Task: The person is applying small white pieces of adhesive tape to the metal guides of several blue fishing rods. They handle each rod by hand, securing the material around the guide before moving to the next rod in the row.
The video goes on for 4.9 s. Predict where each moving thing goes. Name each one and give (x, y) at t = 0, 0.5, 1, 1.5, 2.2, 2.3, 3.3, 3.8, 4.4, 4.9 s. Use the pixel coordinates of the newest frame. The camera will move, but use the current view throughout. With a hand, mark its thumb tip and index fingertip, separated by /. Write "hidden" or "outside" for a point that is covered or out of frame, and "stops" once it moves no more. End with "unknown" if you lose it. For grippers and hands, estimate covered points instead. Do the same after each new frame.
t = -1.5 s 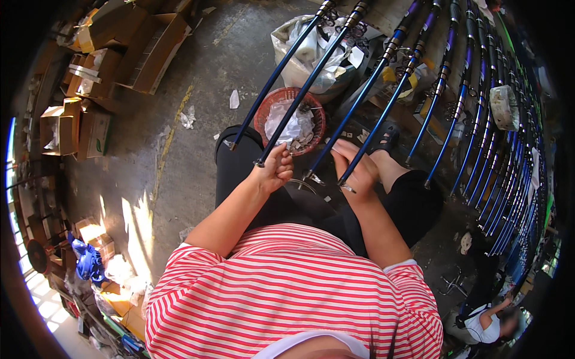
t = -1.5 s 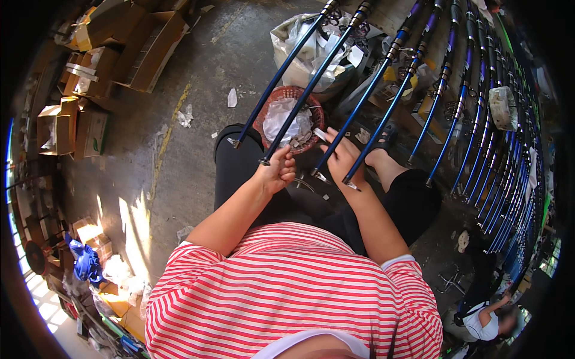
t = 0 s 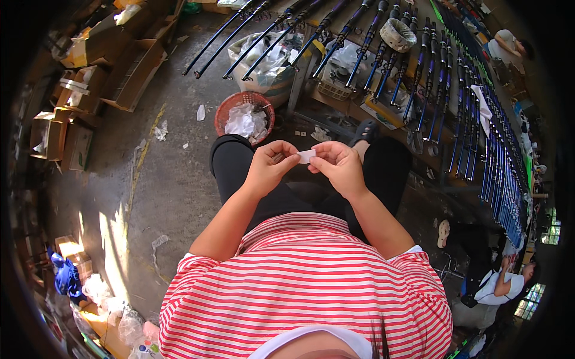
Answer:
small white piece of tape: (306, 156) (327, 146) (311, 138) (320, 116) (288, 108) (285, 110) stops
blue fishing rod: (318, 31) (318, 31) (318, 31) (318, 32) (311, 26) (310, 26) (304, 24) (304, 26) (302, 25) (298, 21)
left hand: (297, 154)/(297, 153) (320, 157)/(321, 151) (309, 145)/(309, 140) (297, 57)/(312, 63) (286, 78)/(302, 80) (284, 80)/(300, 82) (288, 80)/(299, 85) (293, 82)/(300, 89) (295, 82)/(297, 89) (296, 73)/(296, 86)
right hand: (313, 156)/(311, 150) (335, 156)/(339, 147) (318, 144)/(319, 138) (322, 124)/(326, 118) (289, 118)/(293, 108) (286, 119)/(290, 111) stops

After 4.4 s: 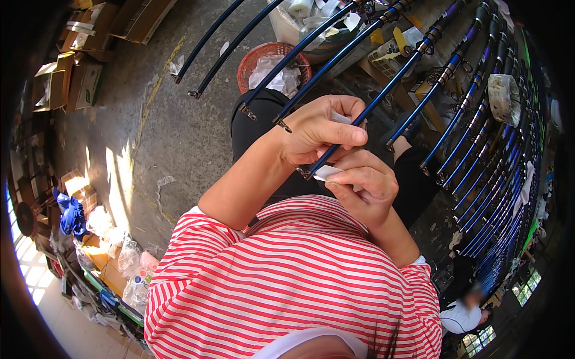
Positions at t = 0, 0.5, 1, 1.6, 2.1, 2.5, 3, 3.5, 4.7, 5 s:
small white piece of tape: (327, 173) (326, 172) (329, 171) (328, 170) (366, 179) (391, 183) (360, 180) (360, 181) (361, 179) (391, 194)
blue fishing rod: (449, 69) (449, 69) (449, 69) (449, 69) (449, 69) (447, 82) (449, 88) (449, 89) (454, 94) (432, 77)
left hand: (360, 137)/(356, 128) (369, 142)/(358, 129) (347, 109)/(363, 127) (354, 116)/(362, 127) (366, 90)/(379, 107) (393, 109)/(409, 120) (371, 134)/(393, 137) (375, 140)/(391, 139) (387, 147)/(388, 143) (393, 96)/(400, 115)
right hand: (326, 181)/(334, 175) (326, 179)/(332, 175) (330, 180)/(338, 176) (325, 180)/(336, 175) (360, 189)/(369, 186) (383, 191)/(393, 191) (357, 189)/(366, 189) (356, 190)/(366, 188) (357, 187)/(368, 185) (386, 201)/(394, 203)

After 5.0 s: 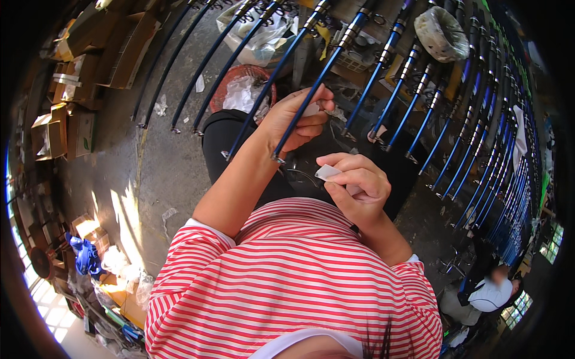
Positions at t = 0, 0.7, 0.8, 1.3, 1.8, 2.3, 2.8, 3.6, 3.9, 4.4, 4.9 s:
small white piece of tape: (328, 172) (335, 173) (334, 175) (331, 176) (331, 176) (331, 178) (330, 178) (370, 176) (379, 178) (349, 182) (348, 185)
left hand: (314, 80)/(330, 96) (334, 123)/(353, 124) (334, 125)/(354, 124) (334, 127)/(352, 128) (339, 129)/(350, 131) (341, 132)/(349, 133) (345, 136)/(346, 136) (355, 88)/(365, 103) (372, 103)/(384, 114) (351, 139)/(369, 142) (352, 143)/(367, 142)
right hand: (325, 181)/(332, 181) (333, 184)/(341, 180) (331, 183)/(339, 180) (329, 184)/(337, 181) (330, 185)/(338, 181) (329, 186)/(338, 182) (329, 187)/(336, 182) (364, 184)/(372, 183) (372, 186)/(381, 185) (348, 190)/(357, 187) (346, 190)/(355, 188)

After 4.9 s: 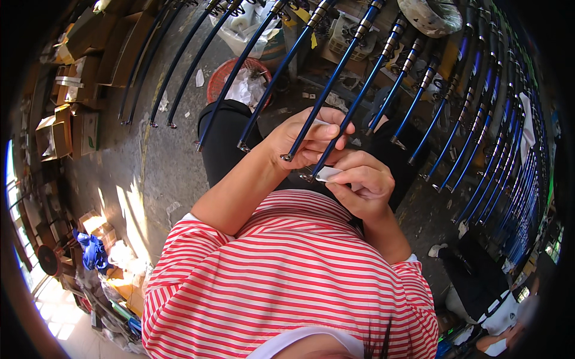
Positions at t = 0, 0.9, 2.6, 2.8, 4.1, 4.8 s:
small white piece of tape: (327, 174) (329, 175) (380, 174) (376, 173) (349, 178) (348, 178)
left hand: (330, 129)/(349, 127) (342, 135)/(343, 138) (375, 86)/(390, 99) (367, 103)/(384, 113) (361, 129)/(372, 135) (364, 136)/(359, 143)
right hand: (326, 180)/(334, 178) (328, 183)/(335, 180) (372, 177)/(380, 176) (367, 176)/(376, 173) (346, 181)/(355, 178) (347, 183)/(354, 179)

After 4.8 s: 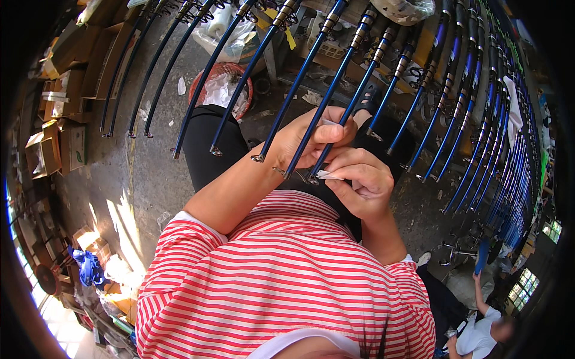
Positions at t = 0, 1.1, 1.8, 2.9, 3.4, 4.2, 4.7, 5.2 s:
small white piece of tape: (326, 175) (367, 187) (346, 186) (345, 186) (345, 184) (238, 165) (273, 159) (310, 172)
blue fishing rod: (377, 57) (366, 53) stops
blue fishing rod: (399, 67) (400, 73) (399, 75) (399, 76) (398, 73) (383, 62) stops
left hand: (337, 130)/(335, 139) (367, 105)/(379, 116) (350, 135)/(364, 142) (364, 146)/(355, 146) (361, 139)/(357, 146) (230, 141)/(244, 143) (257, 140)/(265, 152) (303, 153)/(302, 151)
right hand: (325, 180)/(332, 175) (361, 188)/(370, 187) (343, 189)/(352, 186) (344, 190)/(351, 186) (344, 188)/(351, 185) (243, 175)/(238, 164) (277, 159)/(275, 153) (312, 156)/(313, 154)

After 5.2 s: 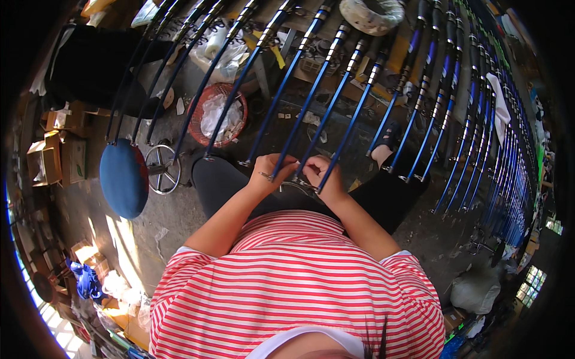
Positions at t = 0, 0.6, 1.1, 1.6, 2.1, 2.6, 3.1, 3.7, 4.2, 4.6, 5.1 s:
small white piece of tape: (301, 182) (343, 195) (361, 187) (374, 207) (357, 191) (355, 200) stops
blue fishing rod: (372, 79) (372, 79) (372, 79) (413, 96) (424, 113) (422, 115) (422, 117) stops
left hand: (294, 166)/(293, 163) (340, 200)/(342, 198) (357, 184)/(358, 181) (362, 96)/(378, 104) (354, 152)/(373, 152) (356, 157)/(376, 156) (357, 158)/(371, 159) (362, 162)/(370, 162) (362, 161)/(372, 161) (359, 158)/(373, 159) (365, 165)/(370, 163)
right hand: (303, 167)/(304, 165) (344, 203)/(346, 198) (360, 192)/(363, 190) (373, 214)/(378, 210) (357, 203)/(363, 197) (354, 210)/(361, 205) stops

